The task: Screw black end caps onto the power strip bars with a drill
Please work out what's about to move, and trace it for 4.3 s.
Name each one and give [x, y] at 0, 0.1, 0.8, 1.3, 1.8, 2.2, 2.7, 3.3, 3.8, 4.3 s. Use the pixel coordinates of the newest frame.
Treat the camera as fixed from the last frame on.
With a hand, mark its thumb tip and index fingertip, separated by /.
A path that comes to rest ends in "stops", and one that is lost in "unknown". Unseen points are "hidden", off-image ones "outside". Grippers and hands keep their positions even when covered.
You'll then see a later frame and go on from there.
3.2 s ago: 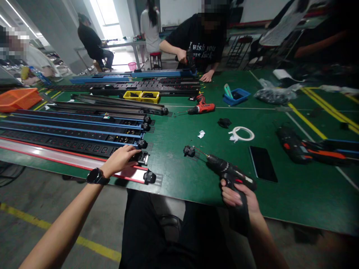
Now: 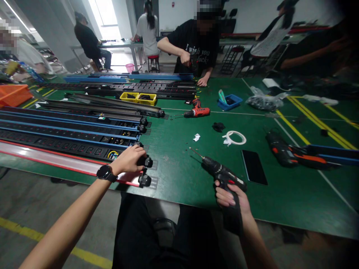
black end cap: [148, 161] [146, 162] [146, 162] [147, 162] [145, 162] [146, 163] [157, 163] [160, 159] stops
black power strip bar: [70, 148] [68, 148] [68, 147] [79, 146] [47, 146] [48, 144] [64, 144] [80, 142] [88, 142] [94, 144]
left hand: [144, 167]/[144, 159] [142, 167]/[144, 160] [141, 167]/[144, 158] [141, 167]/[145, 159] [138, 167]/[142, 160] [139, 169]/[144, 160] [152, 165]/[155, 160] [158, 156]/[159, 158] [160, 165]/[160, 156] [160, 164]/[160, 154]

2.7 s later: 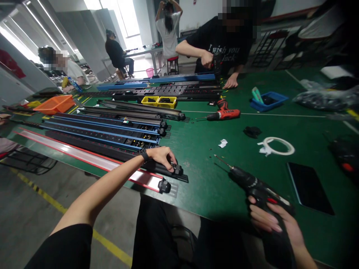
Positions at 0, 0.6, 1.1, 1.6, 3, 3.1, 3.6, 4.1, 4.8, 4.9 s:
black cordless drill: [259, 193] [258, 189] [259, 190] [261, 190] [267, 191] [267, 191] [266, 193] [257, 193] [229, 179] [228, 179]
black end cap: [178, 170] [182, 166] [183, 166] [184, 166] [189, 167] [189, 167] [189, 167] [187, 166] [183, 165] [183, 165]
black power strip bar: [98, 148] [110, 146] [116, 147] [121, 149] [134, 151] [134, 151] [134, 151] [128, 148] stops
small screw: hidden hidden hidden hidden [222, 158] [222, 158] [220, 160] [203, 166] hidden hidden
left hand: [173, 172]/[176, 167] [179, 163]/[180, 165] [182, 173]/[181, 162] [181, 171]/[181, 161] [222, 158]/[218, 155] [222, 158]/[217, 155] [222, 161]/[217, 160] [185, 178]/[187, 162] [180, 170]/[179, 159] [180, 170]/[179, 159]
right hand: [264, 204]/[257, 199] [266, 203]/[256, 202] [267, 202]/[255, 201] [268, 202]/[256, 200] [273, 204]/[261, 202] [272, 204]/[261, 202] [271, 207]/[260, 207] [264, 208]/[250, 206] [232, 190]/[222, 192] [232, 190]/[222, 192]

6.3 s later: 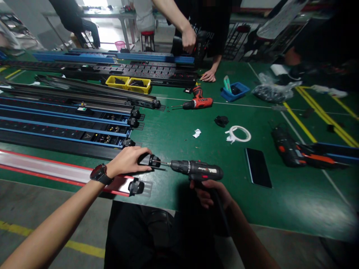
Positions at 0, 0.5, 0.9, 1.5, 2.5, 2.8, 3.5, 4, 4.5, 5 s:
black cordless drill: [199, 171] [199, 169] [198, 168] [198, 168] [198, 171] [198, 170] [199, 170] [197, 172] [224, 184] [221, 182]
black power strip bar: [73, 147] [74, 146] [76, 145] [76, 144] [74, 145] [70, 145] [71, 144] [66, 146] [52, 150] [50, 152]
left hand: [152, 169]/[151, 156] [151, 170]/[151, 154] [151, 170]/[152, 152] [151, 167]/[150, 156] [151, 167]/[149, 156] [151, 167]/[150, 156] [152, 168]/[150, 156] [152, 168]/[150, 156] [145, 168]/[146, 156] [143, 170]/[147, 158]
right hand: [204, 183]/[194, 186] [203, 181]/[193, 184] [201, 179]/[193, 182] [200, 183]/[198, 186] [198, 186]/[197, 189] [200, 185]/[191, 185] [199, 184]/[196, 186] [200, 186]/[192, 186] [229, 198]/[218, 198] [227, 196]/[216, 197]

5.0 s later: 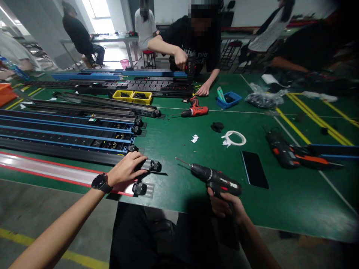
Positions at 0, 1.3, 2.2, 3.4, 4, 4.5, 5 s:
black end cap: [156, 167] [156, 168] [157, 170] [161, 166] [161, 168] [163, 169] [164, 169]
black power strip bar: [74, 153] [73, 156] [76, 155] [81, 158] [74, 159] stops
left hand: [146, 171]/[149, 160] [152, 166]/[151, 164] [153, 170]/[156, 163] [156, 173]/[157, 158] [156, 176]/[152, 163] [158, 175]/[154, 165] [158, 177]/[159, 159]

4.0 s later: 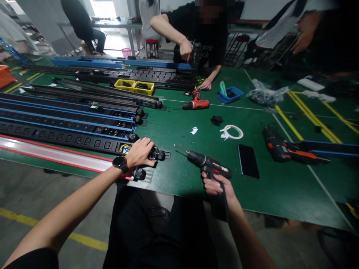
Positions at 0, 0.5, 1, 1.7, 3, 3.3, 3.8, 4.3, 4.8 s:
black cordless drill: [210, 166] [210, 166] [211, 166] [211, 165] [221, 165] [228, 166] [227, 166] [220, 168] [215, 169]
black end cap: [160, 155] [161, 155] [164, 154] [168, 153] [177, 150] stops
black power strip bar: [79, 140] [76, 142] [77, 141] [81, 142] [92, 142] stops
left hand: [156, 161]/[152, 150] [158, 161]/[154, 152] [158, 162]/[160, 146] [165, 160]/[157, 150] [183, 134]/[180, 131] [189, 136]/[188, 136] [188, 137]/[187, 138] [186, 143]/[184, 143] [175, 146]/[177, 148]
right hand: [213, 176]/[209, 175] [213, 175]/[207, 174] [214, 175]/[207, 175] [213, 174]/[207, 174] [222, 175]/[218, 173] [228, 175]/[222, 172] [227, 175]/[221, 173] [221, 180]/[215, 177] [217, 179]/[210, 180]

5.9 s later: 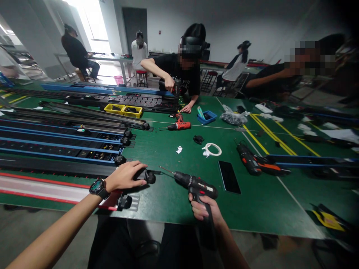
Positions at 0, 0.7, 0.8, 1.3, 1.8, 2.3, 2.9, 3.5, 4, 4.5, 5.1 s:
black cordless drill: [197, 186] [195, 186] [196, 186] [190, 186] [188, 182] [187, 182] [186, 177] [187, 178] [186, 181] stops
black power strip bar: [70, 169] [73, 168] [73, 167] [78, 165] [80, 163] [80, 164] [79, 163] [82, 162] [80, 163] stops
left hand: [146, 182]/[148, 167] [146, 180]/[146, 171] [146, 180]/[146, 170] [146, 180]/[148, 168] [146, 180]/[147, 170] [145, 179]/[146, 170] [146, 179]/[143, 172] [145, 178]/[142, 174] [146, 178]/[142, 174] [147, 179]/[148, 169] [147, 179]/[146, 170]
right hand: [199, 196]/[193, 198] [199, 196]/[193, 198] [199, 196]/[193, 199] [194, 198]/[187, 200] [192, 192]/[185, 196] [190, 190]/[186, 194] [189, 186]/[184, 191] [189, 188]/[189, 193] [188, 192]/[186, 195] stops

